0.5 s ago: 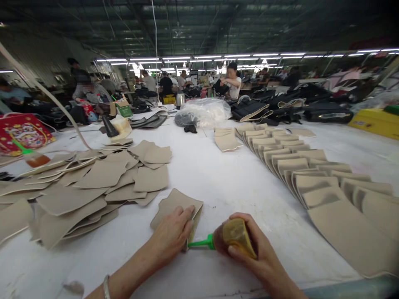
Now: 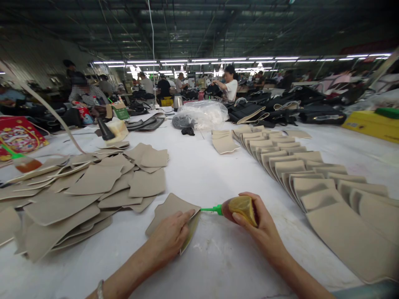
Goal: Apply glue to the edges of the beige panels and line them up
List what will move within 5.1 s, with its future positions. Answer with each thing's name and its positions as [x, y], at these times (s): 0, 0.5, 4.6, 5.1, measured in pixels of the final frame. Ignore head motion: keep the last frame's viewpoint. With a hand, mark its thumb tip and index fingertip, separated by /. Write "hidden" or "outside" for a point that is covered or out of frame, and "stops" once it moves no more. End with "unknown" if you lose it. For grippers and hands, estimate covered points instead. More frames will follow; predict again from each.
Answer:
beige panel: [174, 219] [173, 220] [235, 148] [235, 148]
beige panel: hidden hidden [180, 175] [171, 197]
left hand: [187, 224]/[197, 212] [187, 224]/[198, 212] [185, 174]/[184, 173] [169, 179]/[168, 177]

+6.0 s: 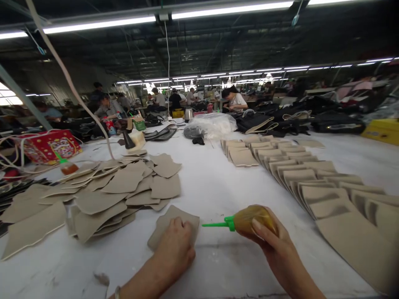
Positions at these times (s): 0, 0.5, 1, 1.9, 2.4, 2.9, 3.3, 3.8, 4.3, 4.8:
glue bottle with green nozzle: [252, 223] [243, 225] [226, 224] [228, 227] [229, 242] [230, 246] [228, 255] [232, 246] [234, 226] [234, 230]
left hand: [189, 249]/[191, 236] [187, 230]/[195, 229] [188, 232]/[197, 224] [189, 235]/[196, 223] [189, 236]/[196, 225] [189, 235]/[195, 223] [190, 238]/[194, 224] [190, 236]/[194, 225] stops
right hand: [255, 220]/[251, 210] [240, 226]/[246, 210] [219, 230]/[224, 209] [221, 228]/[228, 213] [223, 243]/[228, 224] [225, 251]/[228, 229] [227, 260]/[227, 234] [228, 252]/[230, 230] [230, 230]/[235, 213] [230, 231]/[235, 214]

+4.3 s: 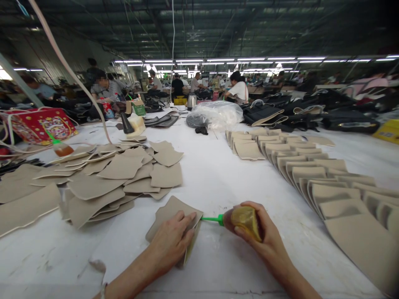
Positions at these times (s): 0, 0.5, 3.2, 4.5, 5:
glue bottle with green nozzle: [242, 222] [242, 226] [291, 211] [281, 214] [244, 208]
beige panel: [175, 224] [175, 225] [251, 151] stops
beige panel: [167, 155] [167, 155] [193, 215] [185, 210] [185, 210]
left hand: [191, 227]/[198, 216] [191, 226]/[199, 214] [195, 229]/[201, 213] [196, 214]/[208, 204] [198, 212]/[212, 205]
right hand: [238, 226]/[243, 208] [238, 227]/[243, 209] [298, 203]/[283, 197] [288, 209]/[277, 200] [236, 211]/[245, 192]

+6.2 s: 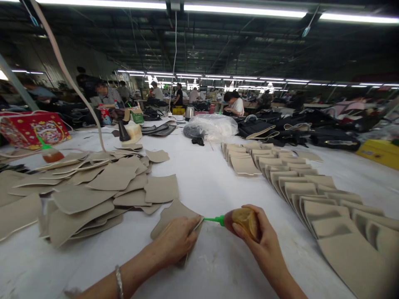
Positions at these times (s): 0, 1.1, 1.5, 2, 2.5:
glue bottle with green nozzle: [242, 223] [236, 252] [236, 255] [242, 231] [241, 232]
right hand: [236, 226]/[243, 212] [233, 250]/[237, 232] [233, 256]/[236, 236] [236, 232]/[242, 218] [237, 235]/[242, 219]

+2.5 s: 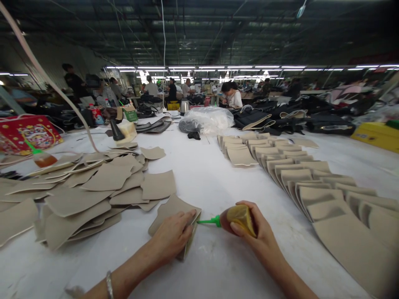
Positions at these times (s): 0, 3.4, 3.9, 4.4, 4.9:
glue bottle with green nozzle: [238, 221] hidden [289, 215] [283, 217] [275, 219]
beige panel: [175, 222] [245, 157] stops
beige panel: [153, 153] [192, 223] [190, 232] [185, 227] [184, 226]
left hand: [191, 224]/[198, 212] [176, 212]/[194, 201] [202, 219]/[215, 216] [195, 242]/[199, 231] [198, 249]/[200, 235]

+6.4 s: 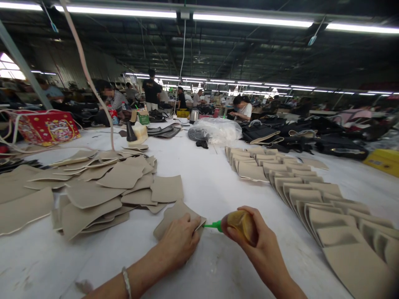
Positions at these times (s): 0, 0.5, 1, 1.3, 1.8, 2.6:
glue bottle with green nozzle: [239, 227] [242, 226] [239, 237] [236, 246] [240, 247] [242, 243]
right hand: [230, 226]/[239, 212] [235, 226]/[244, 214] [235, 233]/[240, 220] [234, 241]/[237, 228] [235, 249]/[239, 233] [238, 241]/[243, 224]

